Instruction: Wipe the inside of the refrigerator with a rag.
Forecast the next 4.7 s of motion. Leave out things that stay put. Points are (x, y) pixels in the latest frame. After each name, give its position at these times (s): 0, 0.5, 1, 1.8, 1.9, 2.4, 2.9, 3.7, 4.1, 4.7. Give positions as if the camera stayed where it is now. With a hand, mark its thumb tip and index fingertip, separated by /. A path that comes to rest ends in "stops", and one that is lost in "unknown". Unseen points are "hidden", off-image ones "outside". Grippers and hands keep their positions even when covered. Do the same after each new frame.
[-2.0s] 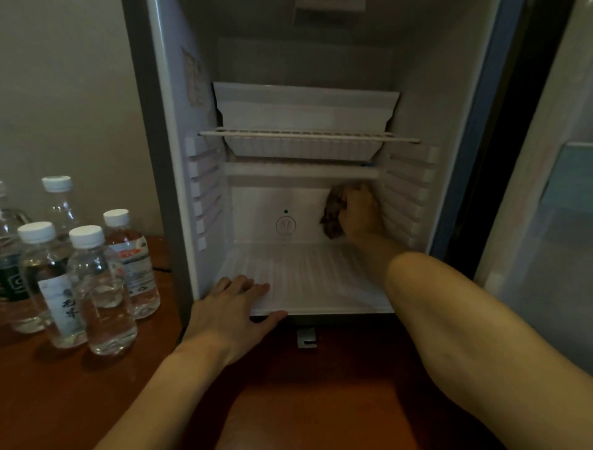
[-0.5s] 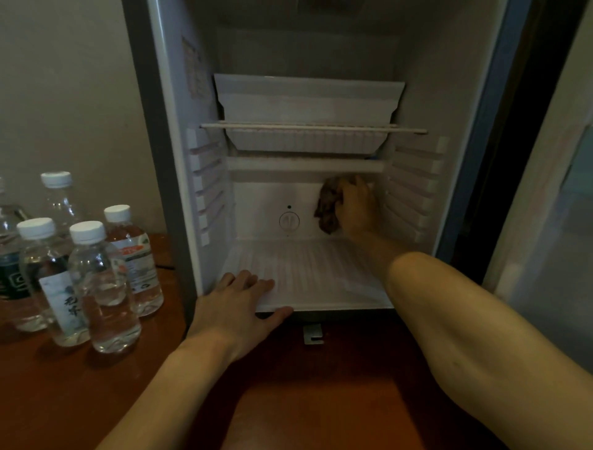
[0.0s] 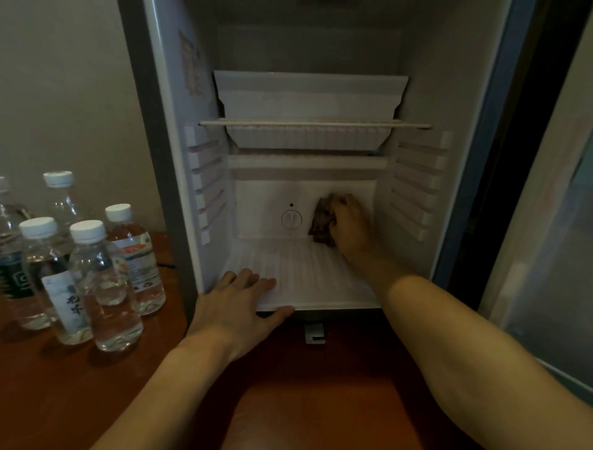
dark brown rag: (325, 220) (319, 220) (307, 205) (299, 201) (297, 202) (297, 225) (253, 210) (258, 226) (295, 204) (317, 200)
right hand: (335, 217)/(332, 208) (330, 218)/(324, 209) (324, 206)/(319, 198) (310, 196)/(305, 189) (310, 197)/(306, 194) (312, 227)/(305, 219) (259, 207)/(256, 194) (273, 226)/(268, 226) (307, 201)/(301, 191) (326, 199)/(323, 195)

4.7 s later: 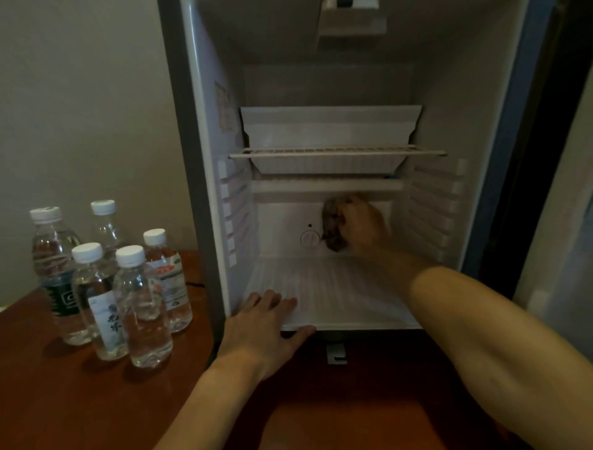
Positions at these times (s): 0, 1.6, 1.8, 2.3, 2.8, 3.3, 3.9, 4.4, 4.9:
dark brown rag: (335, 221) (340, 244) (324, 231) (287, 194) (262, 196) (361, 193) (253, 194) (335, 194) (321, 194)
right hand: (344, 220)/(341, 216) (347, 245)/(345, 245) (333, 224)/(328, 214) (301, 191)/(293, 170) (277, 231)/(269, 187) (375, 194)/(367, 176) (258, 212)/(254, 186) (343, 200)/(334, 171) (326, 192)/(320, 181)

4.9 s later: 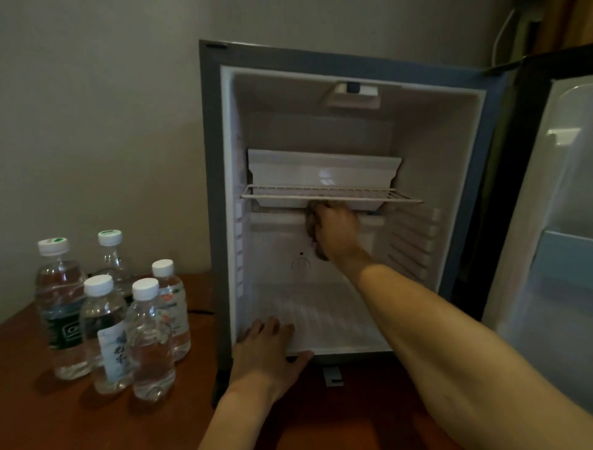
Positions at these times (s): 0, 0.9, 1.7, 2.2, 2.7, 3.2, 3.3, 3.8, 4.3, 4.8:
dark brown rag: (316, 228) (345, 229) (255, 229) (304, 230) (349, 230) (256, 230) (258, 230) (345, 231) (341, 231) (262, 228)
right hand: (321, 227)/(316, 216) (357, 228)/(350, 211) (262, 230)/(257, 209) (311, 224)/(301, 203) (357, 240)/(350, 205) (263, 244)/(258, 215) (267, 243)/(258, 208) (349, 226)/(343, 206) (349, 233)/(344, 202) (271, 236)/(263, 205)

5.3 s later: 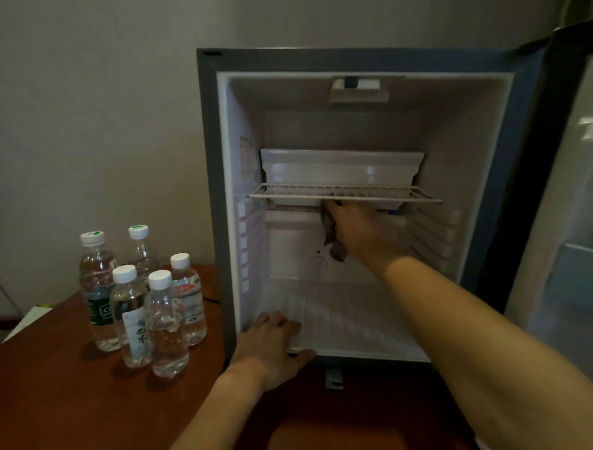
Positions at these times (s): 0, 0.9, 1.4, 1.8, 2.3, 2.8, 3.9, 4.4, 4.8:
dark brown rag: (331, 228) (271, 228) (325, 229) (376, 233) (351, 245) (305, 189) (295, 190) (296, 197) (293, 188)
left hand: (316, 348)/(300, 320) (315, 347)/(300, 320) (316, 348)/(301, 320) (316, 349)/(301, 323) (294, 283)/(288, 263) (293, 223)/(293, 195) (279, 231)/(289, 193) (281, 239)/(290, 193) (280, 240)/(291, 194)
right hand: (337, 226)/(330, 206) (285, 251)/(277, 219) (335, 240)/(325, 206) (382, 226)/(378, 217) (362, 238)/(348, 208) (308, 179)/(303, 174) (285, 180)/(295, 188) (283, 183)/(296, 195) (287, 182)/(292, 190)

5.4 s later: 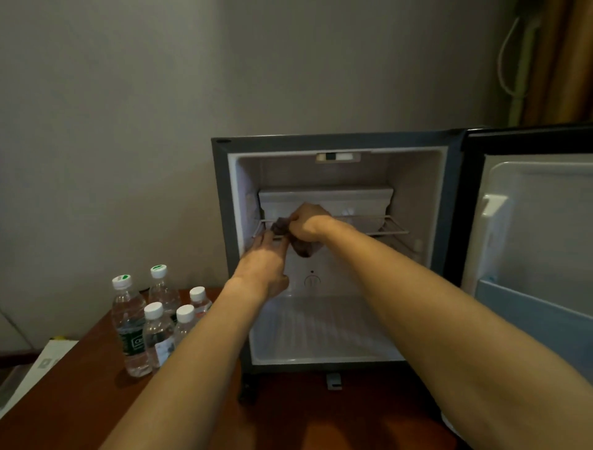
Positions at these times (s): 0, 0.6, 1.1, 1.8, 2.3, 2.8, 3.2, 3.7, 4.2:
dark brown rag: (292, 233) (288, 225) (296, 226) (323, 237) (332, 220) (343, 234) (335, 220) (344, 230) (341, 219)
left hand: (282, 275)/(289, 231) (283, 276)/(288, 231) (283, 265)/(287, 229) (287, 262)/(287, 232) (317, 246)/(312, 229) (316, 244)/(310, 232) (314, 242)/(313, 224) (315, 244)/(311, 230) (313, 246)/(310, 231)
right hand: (286, 222)/(294, 235) (287, 221)/(284, 221) (295, 222)/(292, 224) (321, 224)/(321, 227) (328, 217)/(332, 221) (341, 222)/(339, 224) (335, 216)/(337, 224) (352, 229)/(344, 227) (345, 218)/(345, 222)

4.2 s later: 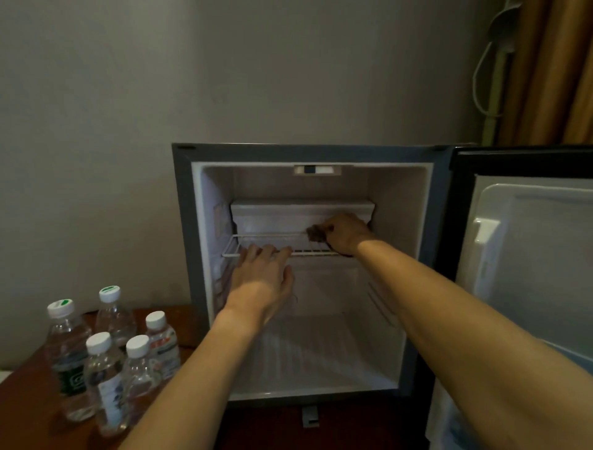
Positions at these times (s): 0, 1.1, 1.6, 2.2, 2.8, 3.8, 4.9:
dark brown rag: (320, 235) (335, 244) (345, 237) (351, 246) (345, 238) (348, 244) (265, 203)
right hand: (324, 234)/(324, 238) (336, 238)/(335, 241) (352, 236)/(355, 232) (359, 254)/(366, 234) (350, 237)/(358, 227) (354, 245)/(361, 234) (268, 199)/(266, 197)

